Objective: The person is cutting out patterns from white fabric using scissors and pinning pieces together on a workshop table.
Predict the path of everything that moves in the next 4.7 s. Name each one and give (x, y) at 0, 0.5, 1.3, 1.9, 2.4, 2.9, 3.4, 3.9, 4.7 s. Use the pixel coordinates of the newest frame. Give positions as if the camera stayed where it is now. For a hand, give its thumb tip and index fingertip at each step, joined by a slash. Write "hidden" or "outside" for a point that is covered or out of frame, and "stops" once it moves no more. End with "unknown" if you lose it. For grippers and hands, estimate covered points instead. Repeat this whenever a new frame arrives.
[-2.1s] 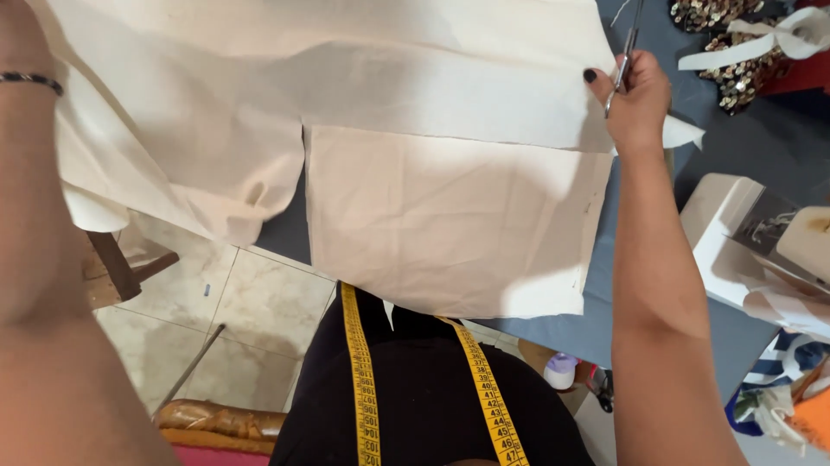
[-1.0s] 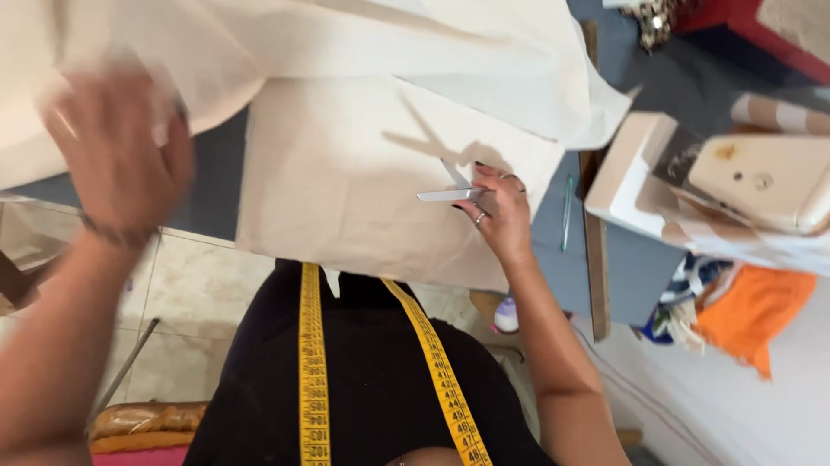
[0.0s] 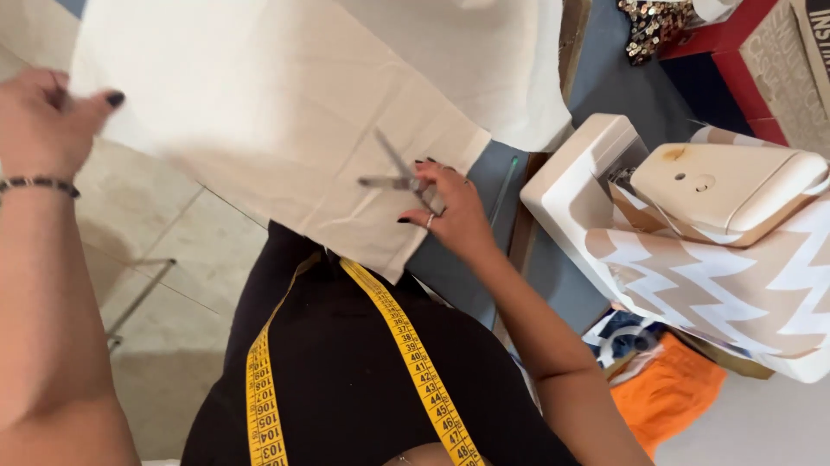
metal scissors: (412, 184) (477, 207) (471, 210) (454, 215) (456, 201) (461, 198) (458, 196) (448, 184) (428, 170)
rectangular white fabric piece: (285, 123) (292, 113) (326, 134) (322, 142) (329, 139) (336, 141) (336, 140) (336, 139) (329, 133)
left hand: (117, 93)/(73, 110) (378, 171)/(375, 140) (425, 170)/(424, 174) (408, 183)/(403, 194) (403, 181)/(401, 190) (410, 188)/(402, 197) (405, 190)/(398, 201) stops
right hand: (400, 217)/(415, 177) (468, 250)/(473, 242) (468, 245)/(477, 247) (452, 259)/(464, 249) (453, 240)/(471, 233) (458, 235)/(477, 228) (456, 238)/(476, 231) (447, 226)/(469, 220) (427, 215)/(449, 209)

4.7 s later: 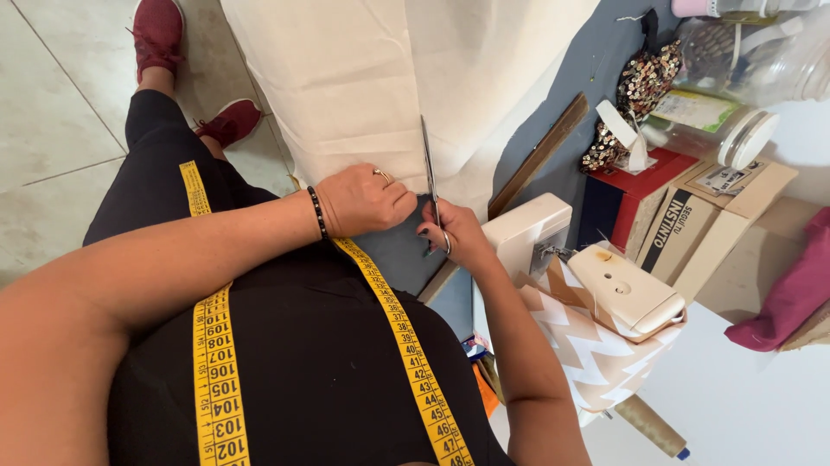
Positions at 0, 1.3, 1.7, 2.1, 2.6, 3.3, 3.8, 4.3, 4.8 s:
metal scissors: (432, 185) (428, 135) (426, 108) (429, 111) (422, 85) (419, 57) (418, 14) outside outside
rectangular white fabric piece: (331, 80) (307, 20) (303, 5) outside stops
left hand: (404, 197)/(390, 204) (401, 191)/(394, 197) (400, 190)/(397, 198) (399, 117)/(396, 123) (367, 76)/outside (367, 73)/outside (367, 71)/outside (363, 62)/outside (359, 55)/outside
right hand: (415, 228)/(428, 229) (410, 179)/(424, 185) (410, 157)/(424, 164) (411, 156)/(426, 165) (401, 132)/(415, 143) (401, 107)/(416, 121) (398, 71)/(411, 89) (393, 20)/(404, 46) outside/(402, 14)

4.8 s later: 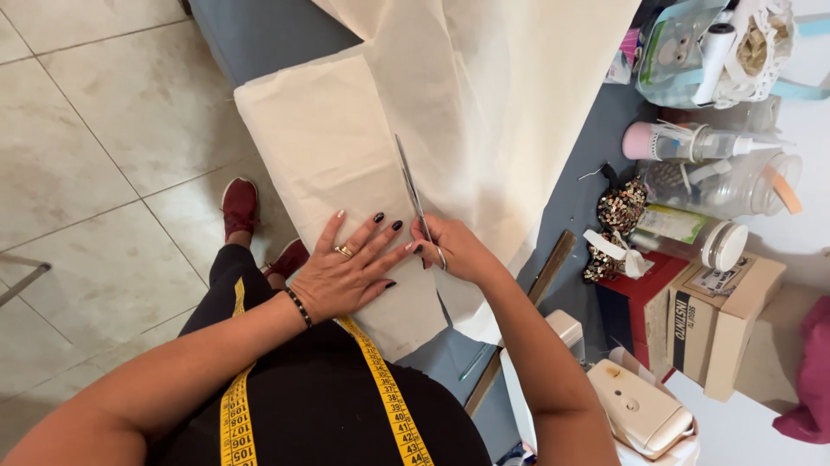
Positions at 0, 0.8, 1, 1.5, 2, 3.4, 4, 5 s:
metal scissors: (416, 202) (409, 173) (409, 174) (403, 151) (404, 150) (398, 109) (504, 237) hidden
rectangular white fabric piece: (344, 194) (344, 194) (344, 194) (344, 194) (352, 205) (350, 202) (330, 252) (351, 157)
left hand: (393, 281)/(413, 245) (391, 277)/(412, 244) (391, 277)/(411, 242) (394, 277)/(407, 242) (374, 80)/(328, 70) (376, 60)/(347, 76) (302, 167)/(319, 163) unknown
right hand: (406, 244)/(417, 246) (397, 216)/(410, 221) (400, 215)/(416, 223) (393, 198)/(412, 204) (404, 199)/(419, 199) (391, 159)/(412, 162) (464, 276)/(477, 248) (595, 427)/(616, 434)

